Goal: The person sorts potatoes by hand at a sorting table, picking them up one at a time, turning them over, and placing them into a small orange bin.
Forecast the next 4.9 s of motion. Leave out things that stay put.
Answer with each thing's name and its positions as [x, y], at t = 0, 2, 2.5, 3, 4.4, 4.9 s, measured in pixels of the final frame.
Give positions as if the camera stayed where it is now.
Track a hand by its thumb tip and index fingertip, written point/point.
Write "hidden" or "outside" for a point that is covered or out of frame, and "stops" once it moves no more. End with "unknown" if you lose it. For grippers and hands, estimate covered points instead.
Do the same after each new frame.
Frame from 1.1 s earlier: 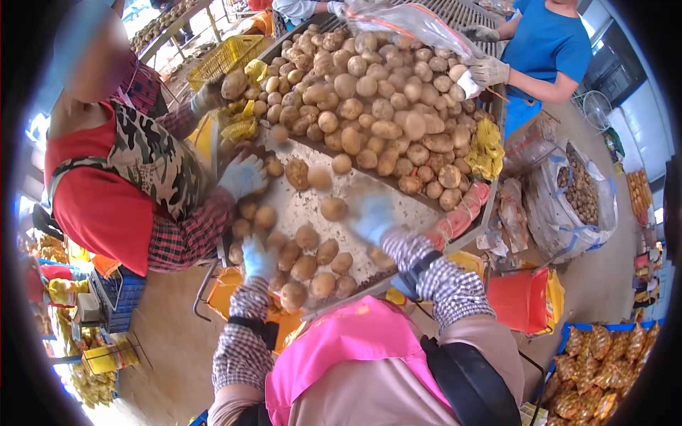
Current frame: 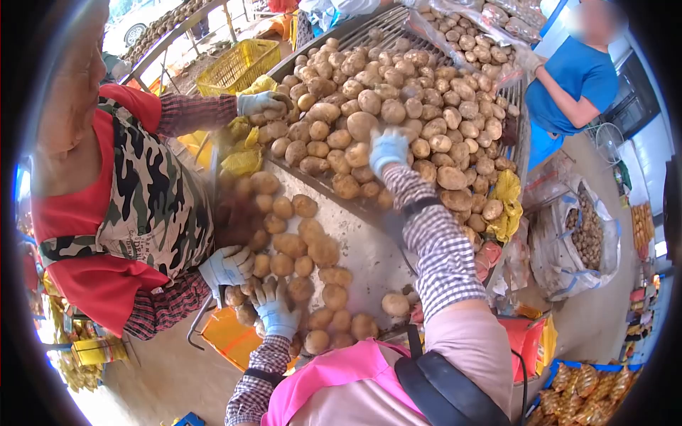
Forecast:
rough brown potato: hidden hidden [342, 214] [331, 186] hidden hidden
round tan potato: hidden hidden hidden hidden [372, 221] [351, 176]
left hand: [302, 307]/[281, 279] [311, 325]/[300, 299] [314, 325]/[300, 299] [316, 326]/[300, 300] [324, 322]/[306, 296] [325, 313]/[309, 290]
right hand: [372, 148]/[373, 133] [378, 244]/[370, 250] [364, 249]/[367, 236] [339, 181]/[328, 178] [428, 277]/[428, 268] [348, 183]/[351, 161]

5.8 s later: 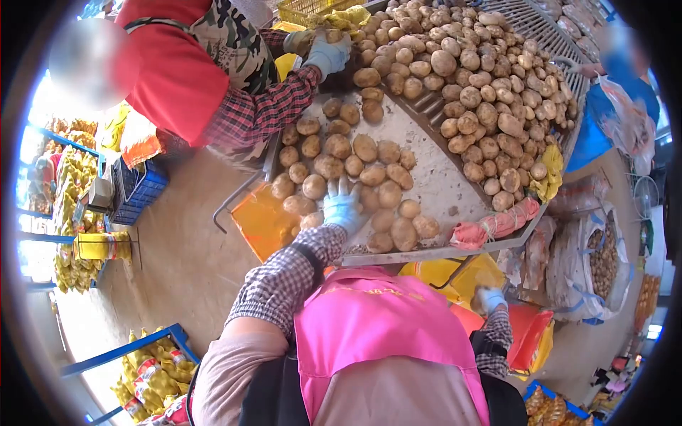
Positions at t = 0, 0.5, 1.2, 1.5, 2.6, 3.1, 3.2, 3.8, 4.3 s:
left hand: [369, 213]/[358, 183] [311, 230]/[290, 211] [321, 166]/[304, 144] [327, 167]/[316, 139] [281, 267]/[270, 255] [336, 230]/[332, 208] [335, 225]/[330, 204] [275, 232]/[285, 230] [329, 223]/[326, 198]
right hand: [479, 282]/[480, 285] [393, 236]/[389, 210] [346, 130]/[346, 121] [331, 133]/[335, 122] [353, 183]/[350, 159] [414, 213]/[414, 189] [400, 227]/[394, 203] [352, 190]/[351, 174] [391, 169]/[395, 148]

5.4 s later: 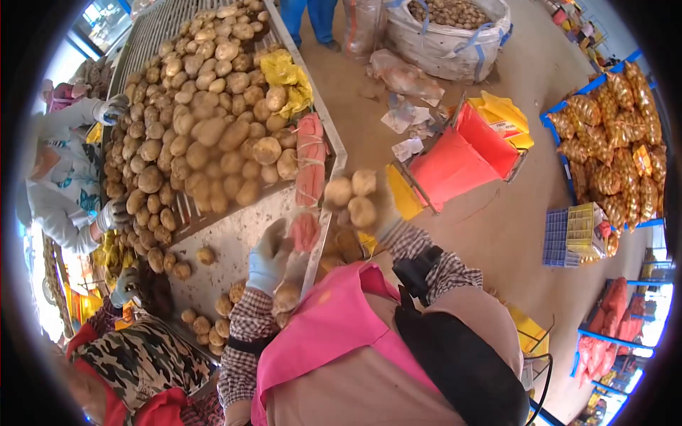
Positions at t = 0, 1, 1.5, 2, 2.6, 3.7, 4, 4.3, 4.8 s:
large oval potato: hidden hidden [200, 277] [200, 277] [247, 294] [208, 330] [219, 348] [241, 354] [242, 364]
left hand: [291, 244]/[284, 224] [265, 347]/[250, 345] [263, 358]/[261, 355] [258, 376]/[256, 372] [233, 325]/[212, 319] [222, 329]/[203, 322] [229, 343]/[205, 338] [216, 354]/[221, 338] [248, 359]/[227, 353]
right hand: [379, 166]/[350, 173] [283, 271]/[256, 262] [275, 346]/[243, 347] [232, 315]/[210, 300] [270, 293]/[243, 274] [228, 325]/[194, 312] [245, 347]/[210, 326] [261, 348]/[225, 347] [266, 363]/[231, 344]

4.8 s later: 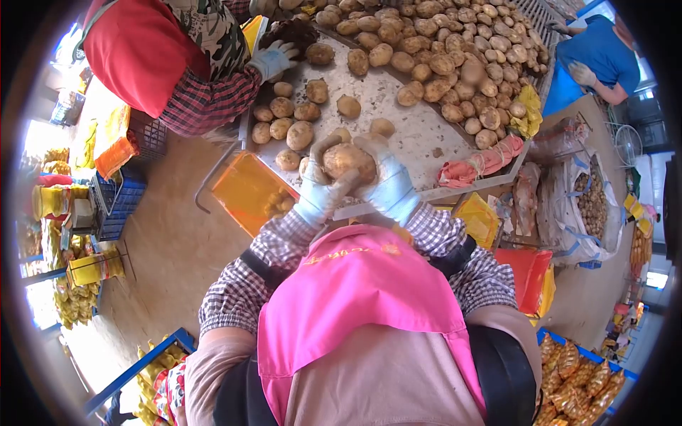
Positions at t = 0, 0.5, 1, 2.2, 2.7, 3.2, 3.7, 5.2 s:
large oval potato: [348, 162] [309, 197] hidden hidden hidden hidden hidden hidden
left hand: [348, 168]/[339, 139] [295, 182]/[300, 180] [298, 182]/[285, 166] [327, 106]/[324, 80] [327, 148]/[327, 126] outside [332, 63]/[362, 44] [185, 159]/[189, 123]
right hand: [344, 192]/[356, 141] [345, 179]/[343, 156] [345, 169]/[340, 134] [361, 89]/[363, 77] [410, 96]/[414, 84] [273, 227]/[248, 232] [277, 370]/[266, 372] [303, 353]/[276, 366]

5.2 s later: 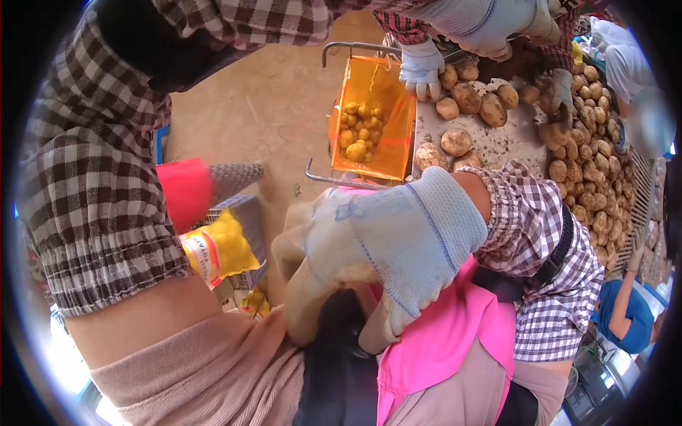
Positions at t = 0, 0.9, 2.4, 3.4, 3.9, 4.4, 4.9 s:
large round potato: hidden hidden hidden [447, 142] [422, 136] hidden hidden
left hand: [500, 40]/[522, 27] [476, 54]/[516, 42] [482, 119]/[490, 90] [439, 170]/[449, 119] [413, 165]/[427, 111] [455, 132]/[468, 116] [524, 150]/[542, 129]
right hand: [365, 339]/[308, 322] [376, 298]/[341, 276] [502, 147]/[507, 139] [450, 166]/[477, 137] [488, 184]/[496, 174] [437, 199]/[456, 189] [570, 198]/[590, 206]

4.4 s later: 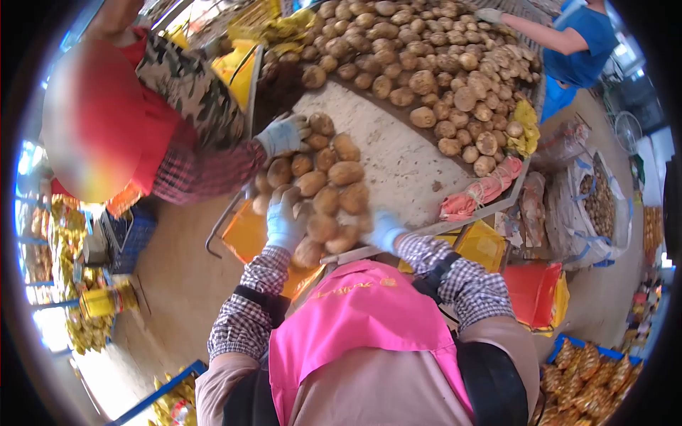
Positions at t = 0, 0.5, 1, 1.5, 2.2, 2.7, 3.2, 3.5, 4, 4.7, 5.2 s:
large dirt-spotted potato: hidden hidden hidden hidden [433, 93] [405, 128] [402, 178] [379, 201] [342, 223] hidden hidden
round pale potato: hidden hidden hidden hidden hidden hidden hidden hidden [396, 195] [392, 191] [398, 181]
left hand: [305, 207]/[297, 190] [357, 138]/[348, 108] [353, 153]/[346, 135] [340, 196]/[337, 175] [348, 205]/[330, 173] [378, 158]/[377, 153] [377, 182]/[393, 162] [376, 209]/[379, 184] [352, 189]/[373, 192] [331, 206]/[330, 186] [385, 182]/[383, 171]
right hand: [362, 237]/[367, 214] [422, 103]/[441, 78] [370, 57]/[376, 51] [364, 73]/[369, 58] [429, 79]/[439, 64] [400, 144]/[412, 109] [396, 199]/[409, 156] [393, 203]/[391, 186] [409, 181]/[410, 167] [397, 205]/[395, 176] [391, 208]/[407, 161]

